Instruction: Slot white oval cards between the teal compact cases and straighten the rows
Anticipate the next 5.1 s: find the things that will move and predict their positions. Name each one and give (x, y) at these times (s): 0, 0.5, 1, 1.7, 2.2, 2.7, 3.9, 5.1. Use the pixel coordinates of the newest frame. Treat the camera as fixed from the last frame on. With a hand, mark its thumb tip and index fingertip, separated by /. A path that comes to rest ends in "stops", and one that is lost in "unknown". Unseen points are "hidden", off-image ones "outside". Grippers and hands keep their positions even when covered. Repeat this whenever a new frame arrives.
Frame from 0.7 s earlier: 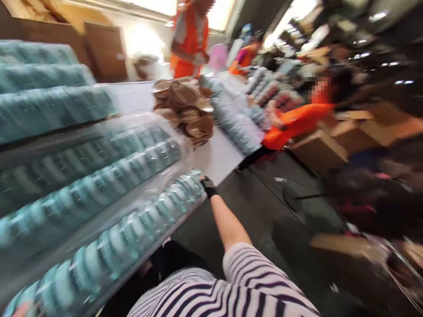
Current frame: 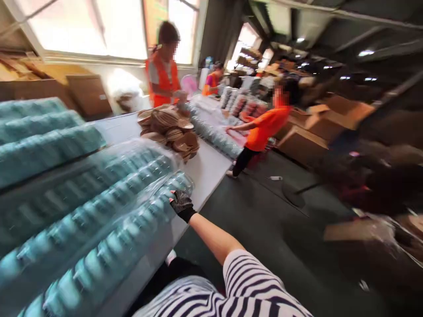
row of teal compact cases: (112, 255) (137, 226) (130, 233) (135, 227) (136, 227) (133, 233) (138, 227) (140, 228)
right hand: (171, 198)/(171, 191) (41, 301)/(53, 287) (35, 314)/(46, 303) (70, 285)/(82, 275) unknown

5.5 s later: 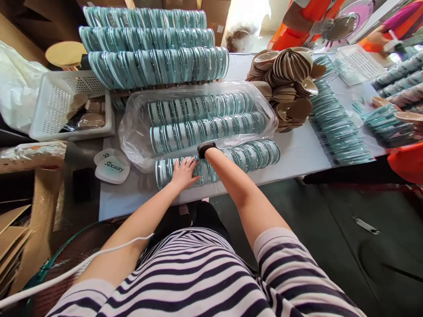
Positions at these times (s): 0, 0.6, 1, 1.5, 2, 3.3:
row of teal compact cases: (217, 164) (216, 165) (215, 165) (217, 164) (207, 167) (218, 165)
left hand: (199, 175)/(197, 161) (199, 176)/(198, 161) (198, 176)/(198, 161) (210, 176)/(212, 162) (210, 176)/(213, 162) (225, 171)/(223, 157)
right hand: (199, 157)/(200, 155) (204, 175)/(204, 173) (210, 191)/(208, 188) unknown

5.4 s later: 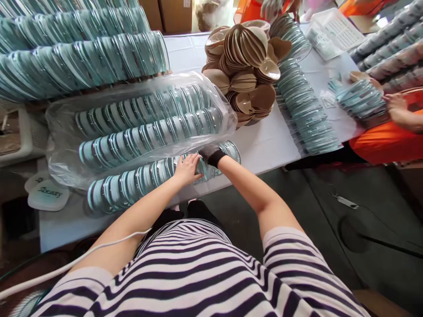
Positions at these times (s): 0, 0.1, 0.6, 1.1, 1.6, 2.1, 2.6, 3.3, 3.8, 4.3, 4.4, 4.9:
row of teal compact cases: (165, 176) (167, 175) (166, 175) (159, 176) (159, 178) (163, 176) (168, 176) (168, 175) (171, 175) (179, 171) (179, 169) (162, 176)
left hand: (203, 174)/(200, 156) (203, 174)/(200, 156) (207, 171)/(205, 153) (218, 168)/(214, 151) (218, 170)/(216, 153) (225, 169)/(222, 150) (229, 167)/(225, 150) (228, 167)/(225, 150) (227, 167)/(225, 150) (228, 169)/(228, 151) (226, 170)/(225, 151) (78, 207)/(65, 207)

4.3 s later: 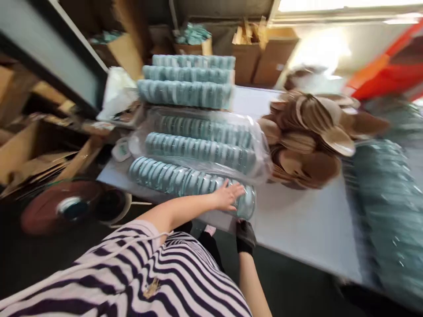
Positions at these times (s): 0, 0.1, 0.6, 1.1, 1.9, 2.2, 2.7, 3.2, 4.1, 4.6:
row of teal compact cases: (190, 183) (191, 181) (172, 176) stops
stack of white oval cards: (121, 151) (121, 151) (121, 151) (122, 152) (127, 137) (147, 144) (231, 168) (249, 175) (252, 181) (254, 185)
white oval card: hidden hidden hidden hidden hidden hidden (267, 214) (243, 202) hidden hidden
left hand: (233, 210)/(242, 193) (230, 209)/(239, 191) (123, 166)/(119, 162) (123, 154)/(122, 155) (120, 141)/(125, 146) (142, 148)/(151, 149) (225, 172)/(229, 165) (244, 178)/(247, 173) (250, 183)/(251, 181) (250, 188)/(251, 186)

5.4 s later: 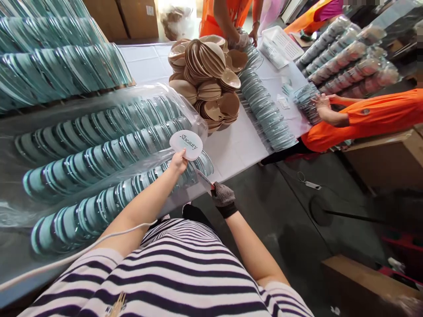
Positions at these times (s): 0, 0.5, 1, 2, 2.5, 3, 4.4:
stack of white oval cards: (186, 144) (188, 146) (194, 148) (183, 155) (166, 152) (168, 152) (155, 158)
white oval card: (204, 180) (196, 171) hidden hidden hidden hidden hidden
white oval card: hidden hidden hidden hidden (191, 187) (184, 175) hidden
left hand: (186, 149)/(186, 144) (188, 151)/(188, 145) (192, 151)/(193, 149) (181, 159)/(182, 157) (165, 155)/(167, 152) (166, 156)/(168, 152) (157, 162)/(159, 160)
right hand: (213, 188)/(212, 187) (200, 178)/(200, 177) unknown

